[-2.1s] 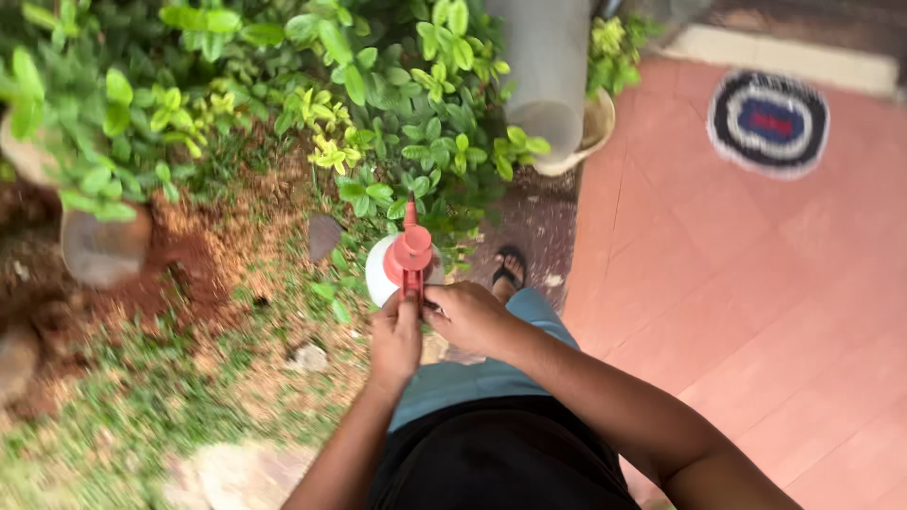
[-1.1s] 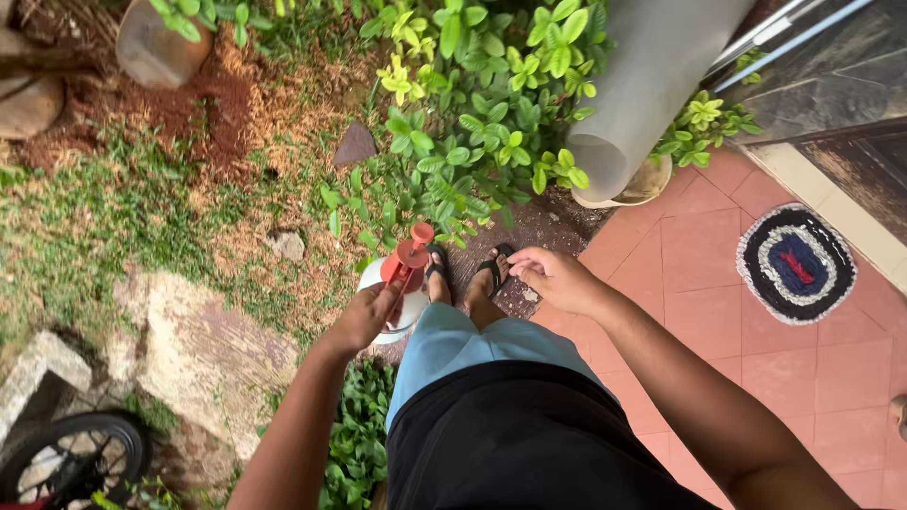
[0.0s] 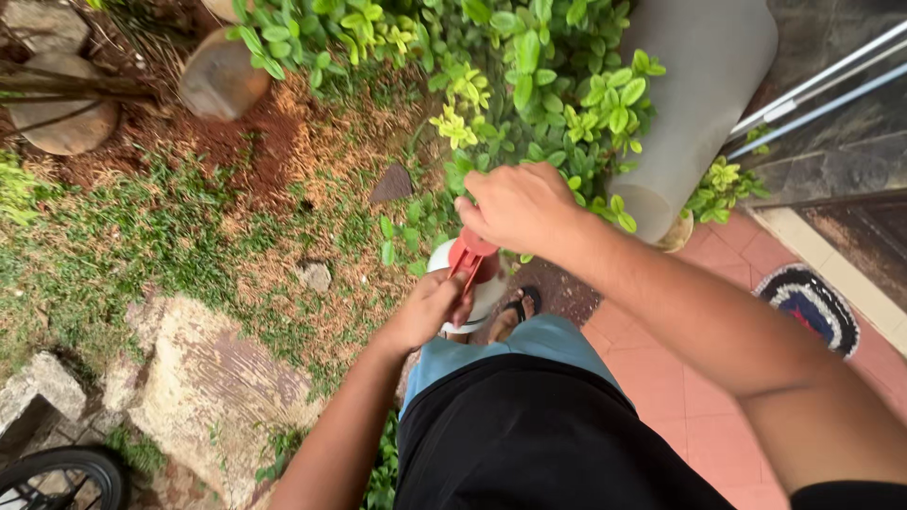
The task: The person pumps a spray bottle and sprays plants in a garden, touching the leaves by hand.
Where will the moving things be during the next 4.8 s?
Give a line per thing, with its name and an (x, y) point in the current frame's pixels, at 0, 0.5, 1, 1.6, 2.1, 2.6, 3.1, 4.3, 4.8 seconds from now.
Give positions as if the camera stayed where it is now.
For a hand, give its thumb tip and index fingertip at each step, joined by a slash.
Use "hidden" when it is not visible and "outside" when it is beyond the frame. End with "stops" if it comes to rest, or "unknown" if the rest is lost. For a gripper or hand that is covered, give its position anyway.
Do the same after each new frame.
white pump spray bottle with red top: (469, 271) (445, 190) (454, 194) (450, 186) (452, 183) (475, 173) (471, 178) (461, 190) (436, 227)
left hand: (465, 271)/(465, 307) (450, 190)/(460, 224) (477, 203)/(478, 240) (485, 209)/(477, 238) (484, 208)/(475, 236) (491, 208)/(489, 244) (499, 209)/(489, 233) (504, 203)/(497, 228) (464, 231)/(463, 249)
right hand: (456, 204)/(480, 196) (458, 58)/(480, 71) (556, 8)/outside outside (598, 44)/(575, 30) outside (644, 35)/(608, 2) (555, 96)/(536, 81) (483, 158)/(478, 149)

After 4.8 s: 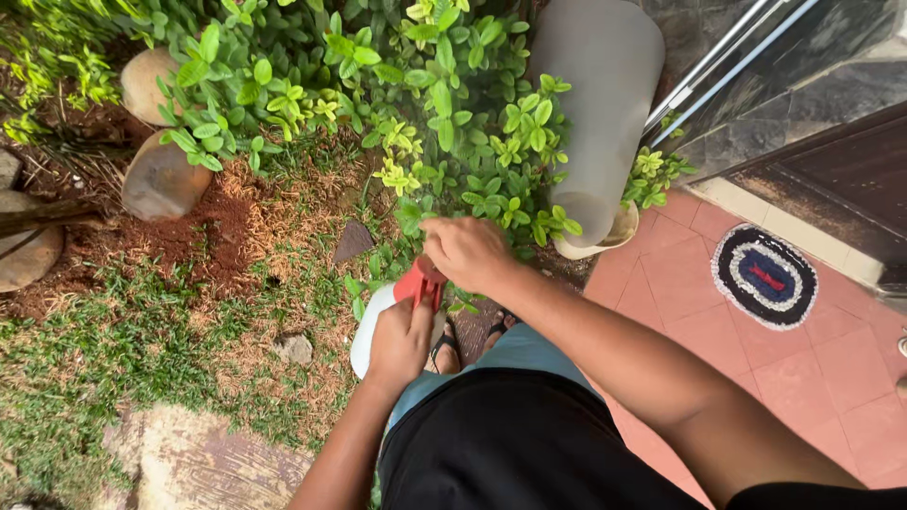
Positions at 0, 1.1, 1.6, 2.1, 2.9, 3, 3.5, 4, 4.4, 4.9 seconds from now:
white pump spray bottle with red top: (398, 300) (360, 294) (358, 220) (363, 209) (391, 254) (404, 266) (443, 296) (433, 296) (426, 294) (421, 301)
left hand: (426, 298)/(429, 313) (342, 275)/(347, 297) (332, 205)/(346, 228) (344, 196)/(359, 219) (375, 253)/(387, 263) (388, 260)/(396, 277) (443, 290)/(451, 308) (436, 291)/(445, 310) (426, 284)/(444, 279) (416, 289)/(434, 285)
right hand: (426, 229)/(421, 219) (549, 278)/(544, 271) (546, 279)/(541, 266) (547, 283)/(543, 267) (555, 280)/(552, 264) (552, 281)/(549, 267) (535, 292)/(532, 277) stops

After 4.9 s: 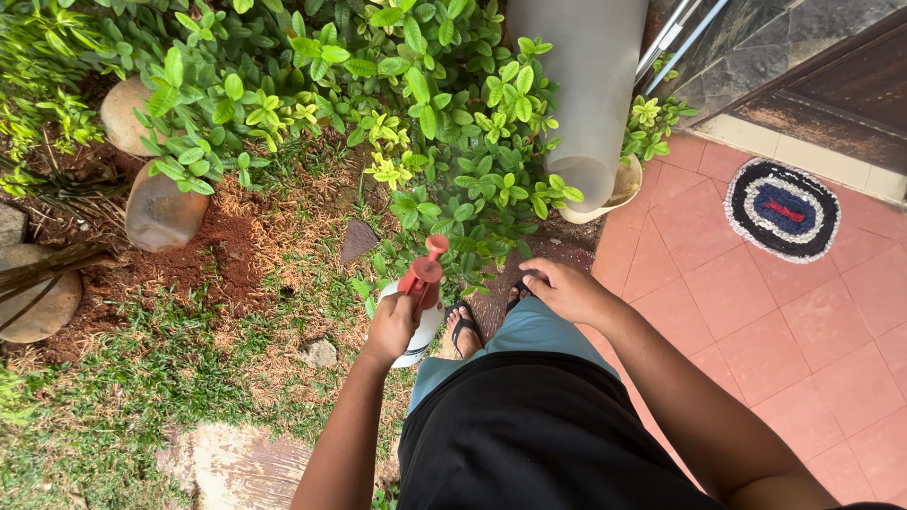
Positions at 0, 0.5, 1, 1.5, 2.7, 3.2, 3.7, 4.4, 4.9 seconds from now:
white pump spray bottle with red top: (414, 303) (400, 264) (424, 189) (453, 82) outside outside (440, 100) (356, 234) (329, 195)
left hand: (407, 293)/(425, 285) (406, 271)/(427, 268) (453, 203)/(462, 199) (493, 80)/(484, 98) (391, 247)/(400, 244) (388, 278)/(396, 274) (390, 357)/(395, 352) (303, 493)/(311, 479) (193, 433)/(206, 419)
right hand: (525, 282)/(523, 268) (454, 290)/(457, 292) (466, 201)/(451, 212) (491, 81)/(484, 105) outside outside (443, 67)/(454, 92) (373, 190)/(383, 218) (352, 170)/(355, 198)

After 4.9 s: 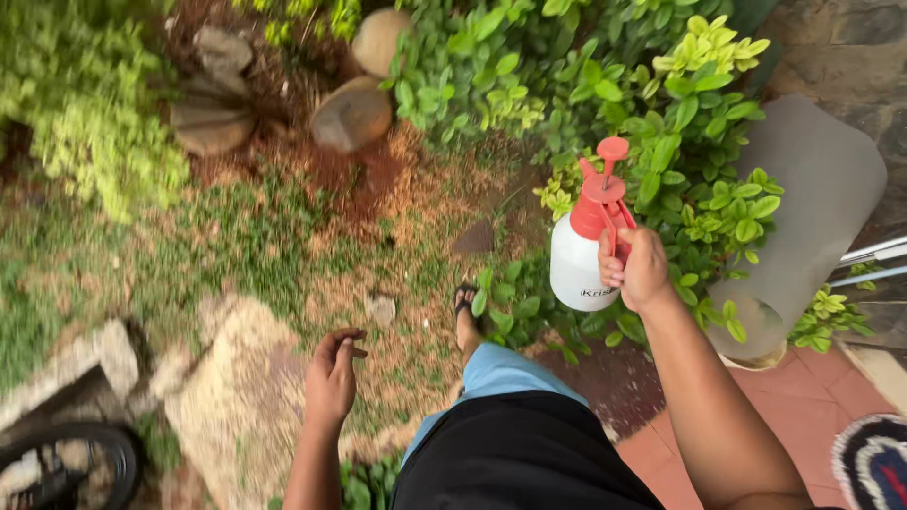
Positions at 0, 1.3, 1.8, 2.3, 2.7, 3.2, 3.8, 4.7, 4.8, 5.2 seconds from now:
white pump spray bottle with red top: (591, 237) (535, 177) (527, 175) (564, 178) (625, 215) (664, 281) (704, 188) (666, 156) (662, 158) (673, 155)
left hand: (349, 341)/(359, 335) (365, 142)/(353, 138) (382, 128)/(372, 127) (433, 115)/(417, 112) (448, 121)/(434, 120) (528, 142)/(511, 139) (635, 82)/(623, 88) (681, 39)/(663, 59) (682, 45)/(658, 70) (588, 56)/(585, 72)
right hand: (627, 231)/(612, 253) (552, 193)/(538, 211) (523, 197)/(511, 215) (574, 214)/(550, 219) (640, 249)/(616, 248) (695, 295)/(671, 300) (710, 215)/(683, 231) (669, 183)/(652, 204) (671, 185)/(653, 207) (693, 175)/(672, 192)

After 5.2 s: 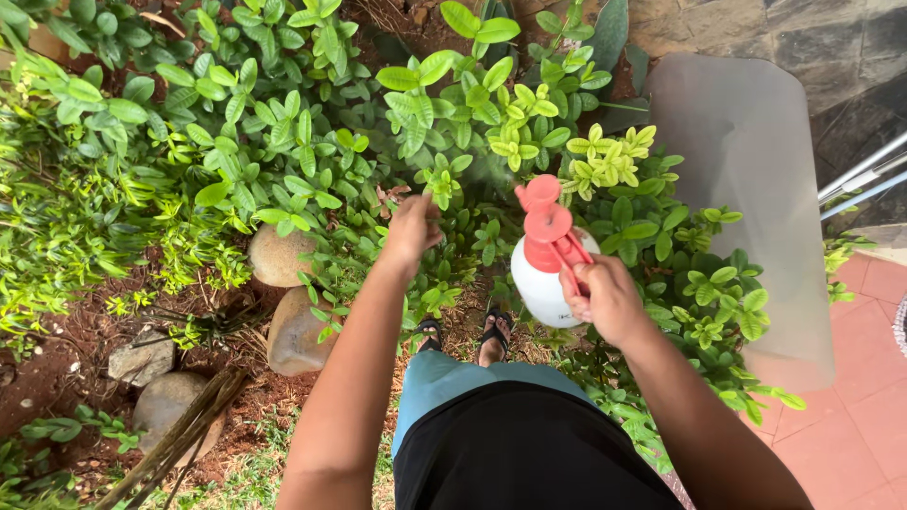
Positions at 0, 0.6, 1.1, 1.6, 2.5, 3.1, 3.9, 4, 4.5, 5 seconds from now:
white pump spray bottle with red top: (551, 261) (538, 228) (505, 240) (520, 270) (592, 308) (562, 309) (532, 225) (529, 226) (415, 207) (304, 157)
left hand: (425, 197)/(434, 209) (361, 270)/(366, 271) (323, 253)/(329, 254) (322, 249)/(327, 250) (337, 258)/(343, 259) (341, 255)/(348, 258) (320, 267)/(324, 267) (320, 265)/(324, 265) (395, 210)/(414, 210) (246, 173)/(278, 169)
right hand: (582, 268)/(576, 295) (572, 234)/(558, 260) (550, 244)/(531, 270) (557, 279)/(540, 301) (636, 317)/(613, 333) (591, 320)/(574, 336) (569, 230)/(561, 258) (564, 226)/(555, 252) (413, 203)/(406, 221) (257, 193)/(273, 204)

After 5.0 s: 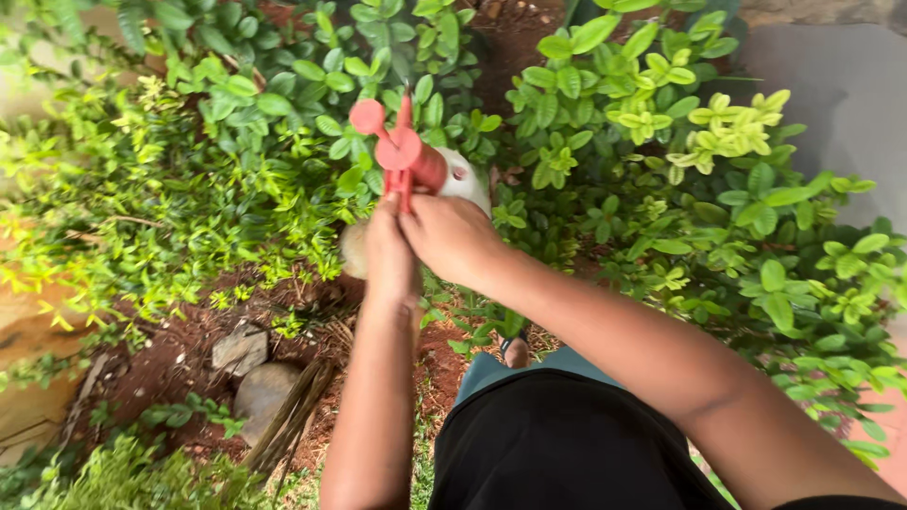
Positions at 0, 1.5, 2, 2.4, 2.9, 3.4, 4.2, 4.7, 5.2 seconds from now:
white pump spray bottle with red top: (437, 176) (329, 281) (347, 276) (347, 274) (348, 280) (369, 281) (402, 275) (421, 276) (444, 268)
left hand: (387, 197)/(412, 190) (283, 247)/(315, 249) (303, 245)/(331, 256) (306, 242)/(341, 239) (312, 249)/(344, 249) (339, 249)/(366, 239) (375, 245)/(394, 260) (398, 247)/(409, 265) (417, 245)/(429, 263)
right hand: (400, 213)/(409, 224) (499, 165)/(493, 174) (479, 197)/(477, 206) (481, 203)/(484, 216) (495, 212)/(496, 221) (517, 219)/(517, 232) (555, 185)/(546, 207) (583, 171)/(572, 195) (598, 163)/(591, 186)

